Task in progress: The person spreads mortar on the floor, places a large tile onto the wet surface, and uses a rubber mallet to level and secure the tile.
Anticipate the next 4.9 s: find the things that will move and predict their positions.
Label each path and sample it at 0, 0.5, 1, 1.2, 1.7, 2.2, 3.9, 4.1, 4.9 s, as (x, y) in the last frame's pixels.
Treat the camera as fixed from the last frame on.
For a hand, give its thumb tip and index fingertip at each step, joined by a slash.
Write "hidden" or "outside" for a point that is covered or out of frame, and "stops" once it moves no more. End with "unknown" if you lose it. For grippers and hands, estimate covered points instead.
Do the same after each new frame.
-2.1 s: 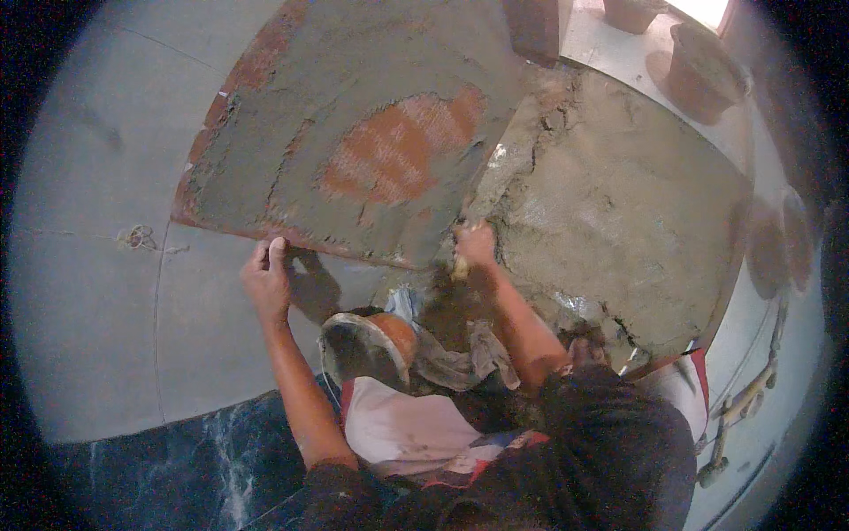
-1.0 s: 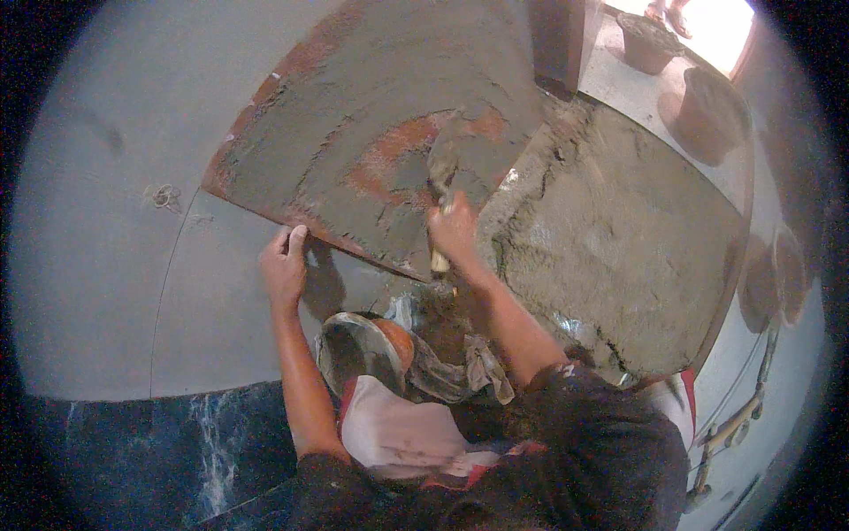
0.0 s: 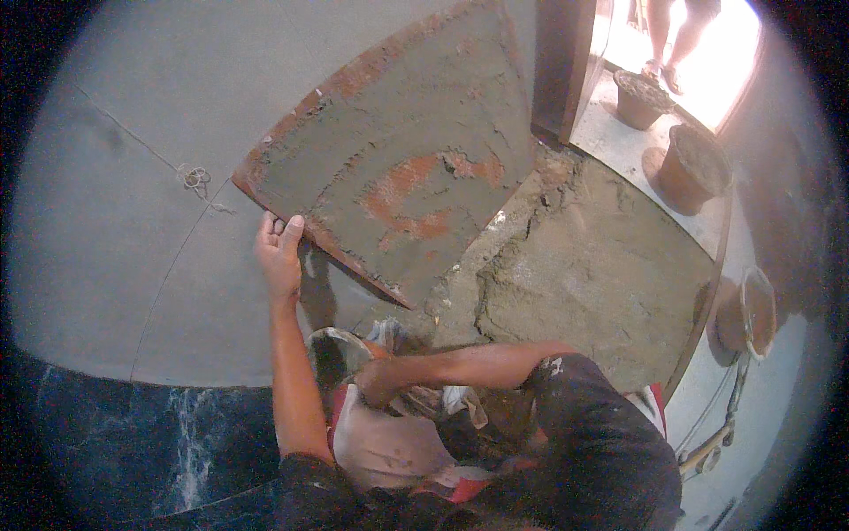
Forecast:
large pale floor tile: (405, 159) (407, 153) (435, 147) (434, 163) (496, 185) (538, 237) (621, 291) stops
left hand: (299, 219)/(290, 203) (297, 254)/(291, 248) (323, 274)/(316, 250) (334, 342)/(332, 323) (390, 292)/(400, 305) (387, 330)/(392, 343) (526, 194)/(509, 202) (533, 195)/(517, 200) (541, 203)/(526, 208)
right hand: (379, 401)/(372, 393) (508, 84)/(511, 91) (505, 20)/(508, 38) (506, 25)/(501, 45) (556, 40)/(560, 49) (644, 70)/(639, 83) (689, 439)/(692, 425) (681, 428)/(686, 416) (680, 420)/(686, 405)

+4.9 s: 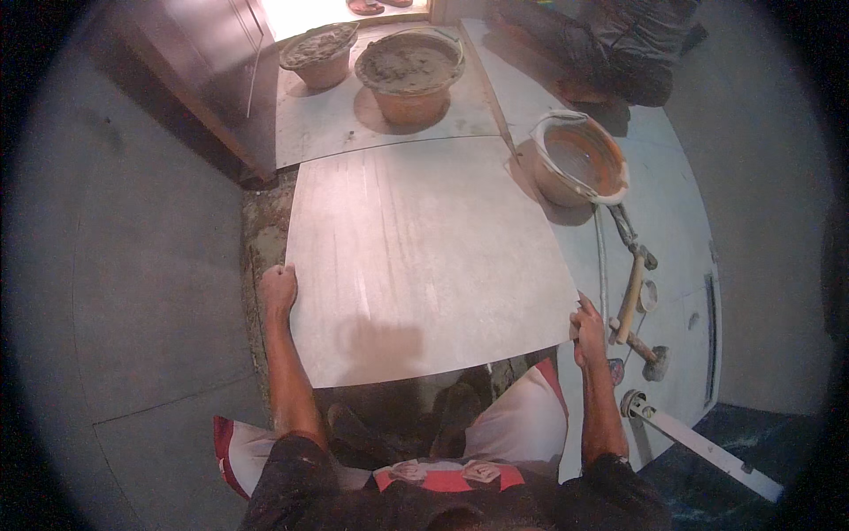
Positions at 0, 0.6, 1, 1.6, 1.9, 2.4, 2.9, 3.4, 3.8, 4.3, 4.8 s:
gray-headed rubber mallet: (653, 358) (653, 358) (653, 358) (653, 358) (653, 358) (653, 358) (653, 358) (653, 358) (653, 358) (660, 365) (692, 339)
left hand: (289, 266)/(284, 277) (296, 261)/(291, 272) (300, 263)/(297, 274) (289, 263)/(288, 271) (297, 265)/(295, 277) (298, 272)/(294, 280) (307, 275)/(291, 285) (301, 271)/(284, 280) (361, 265)/(338, 253) (462, 318)/(444, 275) (460, 318)/(439, 281)
right hand: (574, 318)/(572, 295) (571, 317)/(571, 296) (570, 319)/(572, 299) (561, 338)/(560, 337) (555, 346)/(552, 347) (537, 349)/(534, 350) (531, 346)/(530, 348) (527, 343)/(524, 346) (607, 343)/(601, 345) (647, 342)/(644, 345) (669, 351)/(666, 349)

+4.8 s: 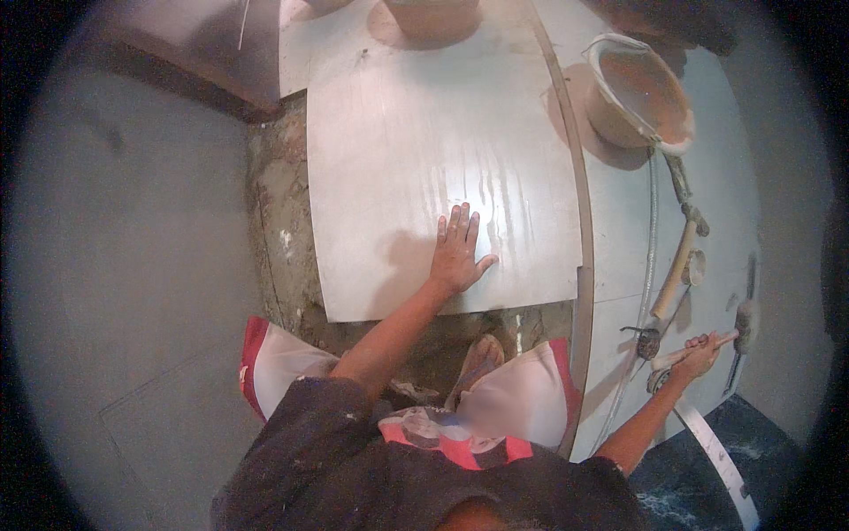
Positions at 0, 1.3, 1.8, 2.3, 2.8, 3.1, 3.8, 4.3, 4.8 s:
gray-headed rubber mallet: (738, 332) (535, 250) (536, 211) (532, 218) (598, 252) (540, 274) (550, 263) (532, 301) (491, 324)
left hand: (495, 257)/(474, 214) (490, 257)/(474, 224) (492, 254)/(476, 222) (488, 260)/(471, 227) (489, 258)/(472, 226) (482, 259)/(467, 226) (478, 256)/(464, 225) stops
right hand: (712, 336)/(709, 332) (542, 291)/(540, 301) (546, 266)/(546, 271) (542, 274)/(552, 272) (590, 309)/(599, 302) (548, 328)/(555, 325) (544, 310)/(551, 305) (527, 346)/(530, 344) (512, 358)/(502, 353)

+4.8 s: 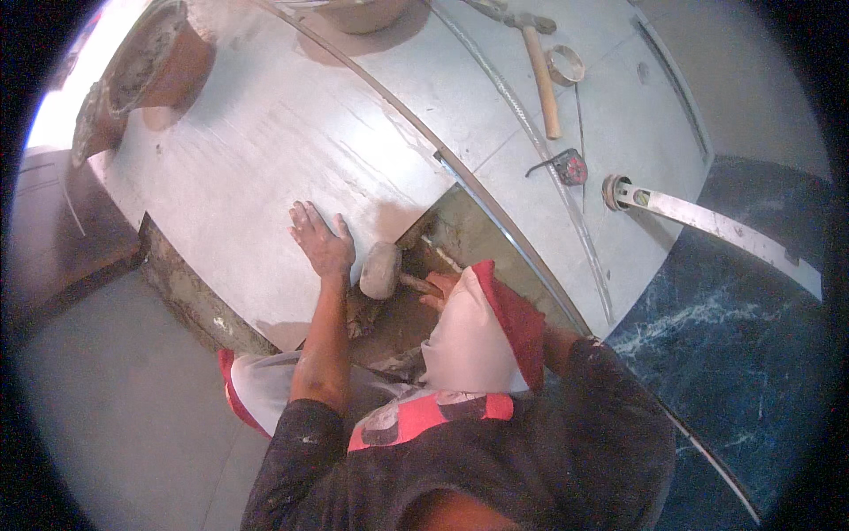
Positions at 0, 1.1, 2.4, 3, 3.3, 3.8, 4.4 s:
gray-headed rubber mallet: (385, 272) (335, 49) (231, 273) (239, 298) (234, 261) (210, 197) (331, 143)
left hand: (339, 217)/(308, 202) (344, 208)/(307, 193) (345, 212)/(325, 202) (351, 211)/(336, 197) (353, 209)/(332, 200) (341, 216)/(305, 215) (345, 224)/(310, 222)
right hand: (440, 281)/(434, 281) (353, 96)/(371, 93) (266, 280)/(259, 263) (267, 280)/(269, 260) (266, 250)/(271, 234) (248, 215)/(260, 204) (373, 175)/(384, 166)

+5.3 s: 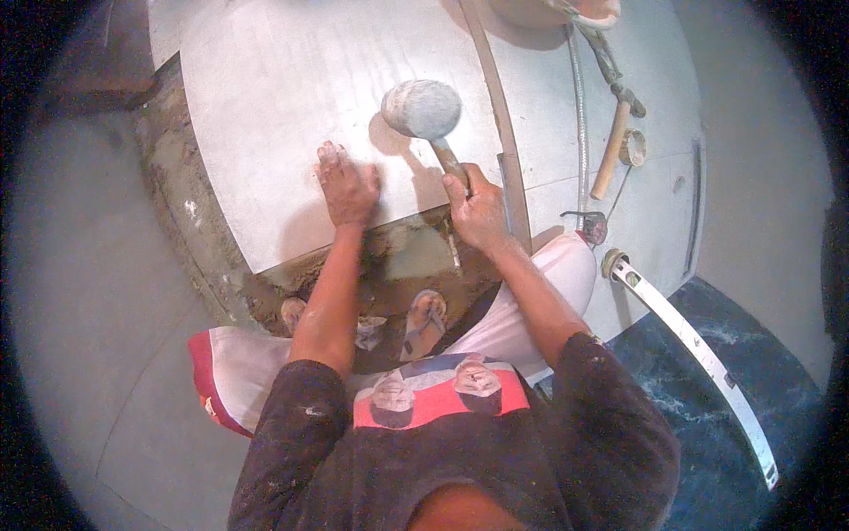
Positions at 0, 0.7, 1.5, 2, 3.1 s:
gray-headed rubber mallet: (424, 115) (438, 114) (480, 18) outside outside
left hand: (370, 167)/(337, 148) (374, 164)/(338, 142) (379, 160)/(344, 138) (376, 93)/(340, 71) (376, 95)/(339, 74)
right hand: (445, 181)/(456, 173) (446, 171)/(457, 168) (470, 102)/(477, 110) (442, 31)/(456, 37) outside

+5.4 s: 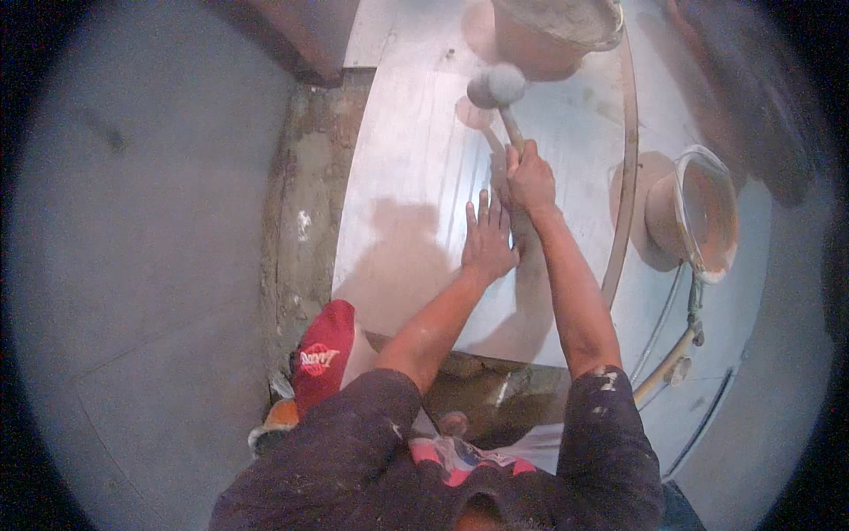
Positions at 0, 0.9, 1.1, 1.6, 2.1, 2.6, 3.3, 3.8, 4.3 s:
gray-headed rubber mallet: (499, 93) (675, 147) (710, 235) (671, 319) (641, 265) (612, 169) (521, 146) (409, 117) (438, 95)
left hand: (521, 241)/(503, 201) (521, 230)/(499, 192) (521, 254)/(501, 217) (517, 260)/(498, 224) (518, 258)/(500, 223) (518, 255)/(499, 219) (526, 266)/(506, 228) (529, 274)/(513, 240) (527, 265)/(508, 231)
right hand: (509, 143)/(523, 146) (629, 257)/(630, 245) (627, 312)/(634, 290) (607, 365)/(616, 351) (593, 302)/(603, 298) (602, 213)/(609, 216) (540, 196)/(550, 196) (459, 181)/(473, 182) (451, 170)/(465, 167)

